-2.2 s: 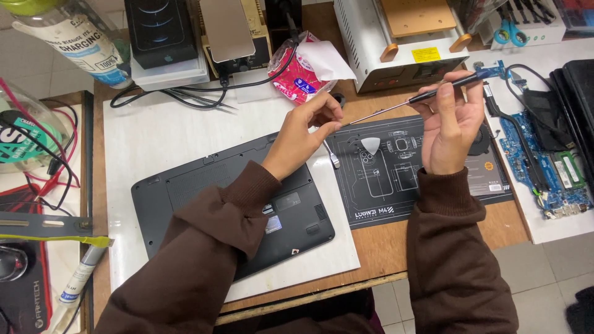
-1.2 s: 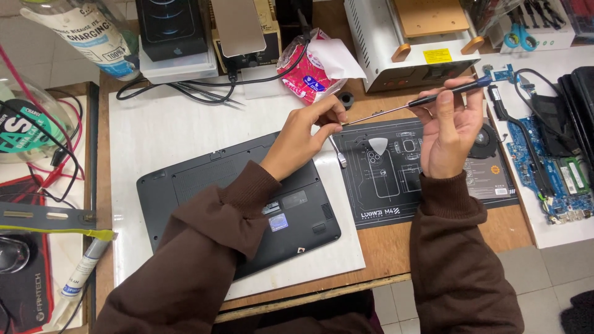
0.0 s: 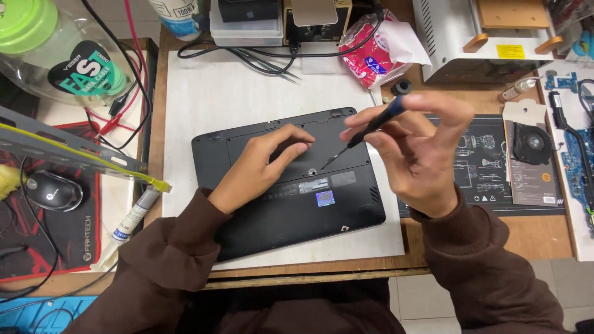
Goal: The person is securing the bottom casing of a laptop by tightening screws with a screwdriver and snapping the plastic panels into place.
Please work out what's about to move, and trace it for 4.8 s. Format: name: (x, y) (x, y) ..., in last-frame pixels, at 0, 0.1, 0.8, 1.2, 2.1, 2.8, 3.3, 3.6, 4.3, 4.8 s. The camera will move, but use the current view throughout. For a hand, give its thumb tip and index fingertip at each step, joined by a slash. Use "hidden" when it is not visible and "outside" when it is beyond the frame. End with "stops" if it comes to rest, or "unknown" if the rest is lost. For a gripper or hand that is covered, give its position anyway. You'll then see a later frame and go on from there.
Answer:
screwdriver with black and blue handle: (363, 135) (349, 139) (327, 148) (331, 146) (332, 142) (492, 84) (517, 80) (518, 79) (499, 81) (349, 97)
left hand: (303, 146)/(313, 144) (300, 153)/(312, 153) (335, 174)/(323, 156) (331, 160)/(330, 160) (324, 158)/(325, 159) (412, 128)/(406, 132) (382, 118)/(384, 126) (398, 118)/(403, 121) (409, 111)/(409, 108) (293, 145)/(288, 136)
right hand: (372, 131)/(406, 108) (358, 139)/(381, 116) (322, 154)/(340, 136) (327, 151)/(348, 133) (328, 163)/(345, 130) (513, 66)/(569, 47) (536, 66)/outside (540, 66)/outside (528, 66)/(592, 55) (362, 85)/(403, 60)

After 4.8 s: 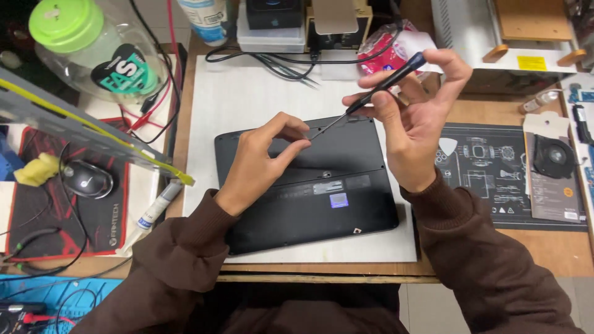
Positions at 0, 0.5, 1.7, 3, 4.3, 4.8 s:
black laptop: (304, 184) (304, 184) (304, 184) (310, 182) (318, 166) (298, 151)
screwdriver with black and blue handle: (367, 98) (255, 160) (222, 166) (379, 269) (396, 144) (374, 133)
left hand: (310, 144)/(306, 134) (230, 165)/(246, 163) (237, 180)/(249, 169) (311, 121)/(305, 127) (249, 145)/(256, 157) (225, 126)/(232, 137)
right hand: (380, 87)/(420, 64) (268, 156)/(275, 137) (223, 179)/(222, 157) (340, 249)/(323, 247) (369, 144)/(373, 142) (349, 136)/(351, 134)

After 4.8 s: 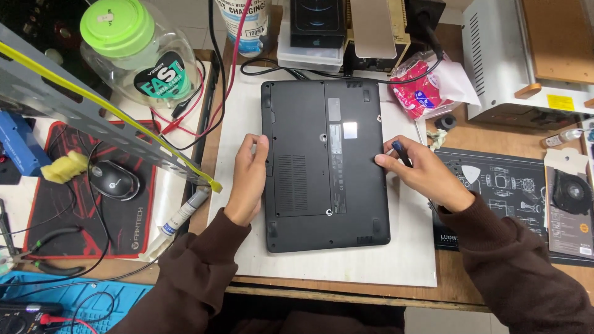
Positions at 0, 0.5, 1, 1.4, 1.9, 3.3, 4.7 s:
black laptop: (326, 167) (330, 162) (338, 163) (332, 148) (336, 149) (333, 150) (342, 175)
screwdriver with black and blue handle: (404, 156) (428, 157) (436, 157) (426, 150) (428, 153) (421, 150) (415, 148)
left hand: (259, 138)/(264, 149) (261, 159)/(268, 167) (269, 167)/(274, 173) (267, 139)/(270, 150) (268, 132)/(273, 143) (269, 120)/(271, 137) (286, 129)/(283, 154)
right hand: (379, 157)/(379, 154) (401, 164)/(406, 155) (408, 165)/(415, 156) (400, 156)/(405, 149) (402, 159)/(406, 149) (395, 153)/(404, 150) (395, 145)/(414, 166)

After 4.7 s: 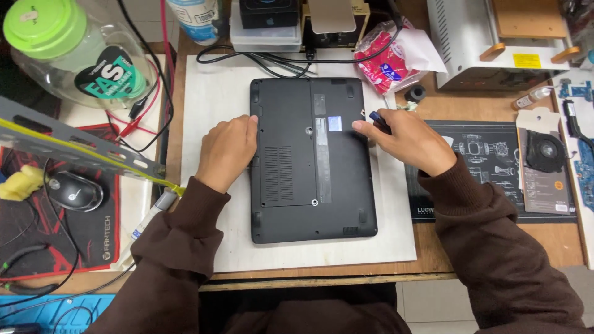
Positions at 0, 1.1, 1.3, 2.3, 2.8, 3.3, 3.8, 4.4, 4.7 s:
screwdriver with black and blue handle: (382, 124) (534, 105) (539, 104) (521, 105) (473, 105) (317, 156) (254, 193) (250, 198) (257, 200)
left hand: (249, 118)/(250, 145) (413, 138)/(409, 140) (412, 135)/(414, 138) (431, 122)/(434, 114) (390, 110)/(391, 97) (264, 143)/(268, 125) stops
right hand: (362, 123)/(384, 143) (570, 91)/(582, 88) (574, 92)/(585, 88) (554, 97)/(559, 91) (499, 91)/(573, 59) (328, 148)/(355, 127) (264, 193)/(263, 180) (251, 207)/(256, 189) (251, 218)/(259, 197)

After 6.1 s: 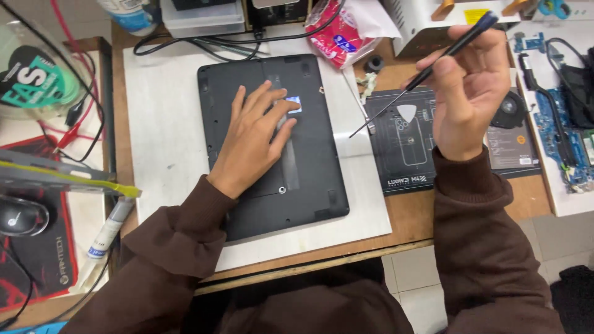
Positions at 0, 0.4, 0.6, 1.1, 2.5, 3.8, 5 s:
screwdriver with black and blue handle: (420, 78) (479, 65) (496, 60) (502, 61) (486, 62) (378, 133) (372, 134)
left hand: (290, 122)/(296, 111) (375, 112)/(371, 109) (389, 109)/(389, 110) (386, 109)/(384, 110) (391, 80)/(388, 90) (326, 138)/(338, 124) (328, 138)/(337, 124)
right hand: (444, 57)/(455, 37) (504, 42)/(519, 32) (529, 37)/(543, 28) (532, 38)/(546, 29) (513, 49)/(543, 49) (365, 138)/(407, 122) (380, 127)/(408, 121)

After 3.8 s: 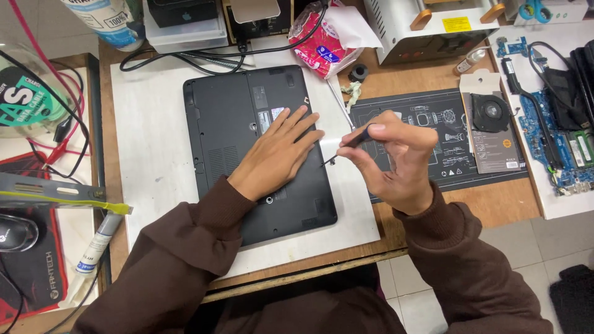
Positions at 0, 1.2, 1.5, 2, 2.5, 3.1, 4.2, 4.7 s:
black laptop: (258, 155) (258, 155) (258, 155) (258, 155) (262, 159) (261, 161) (241, 161) (239, 178)
screwdriver with black and blue handle: (353, 144) (346, 145) (351, 148) (349, 141) (374, 219) (379, 232) (370, 234) (360, 238)
left hand: (311, 147)/(321, 133) (312, 147)/(321, 133) (312, 144)/(319, 130) (298, 120)/(301, 101) (276, 78)/(259, 73) (280, 66)/(262, 62) (254, 24)/(233, 67) (191, 65)/(131, 81)
right hand: (342, 148)/(377, 133) (354, 138)/(379, 132) (344, 150)/(384, 133) (352, 133)/(383, 125) (323, 249)/(317, 195) (359, 229)/(319, 203) (315, 250)/(345, 226) (326, 258)/(349, 233)

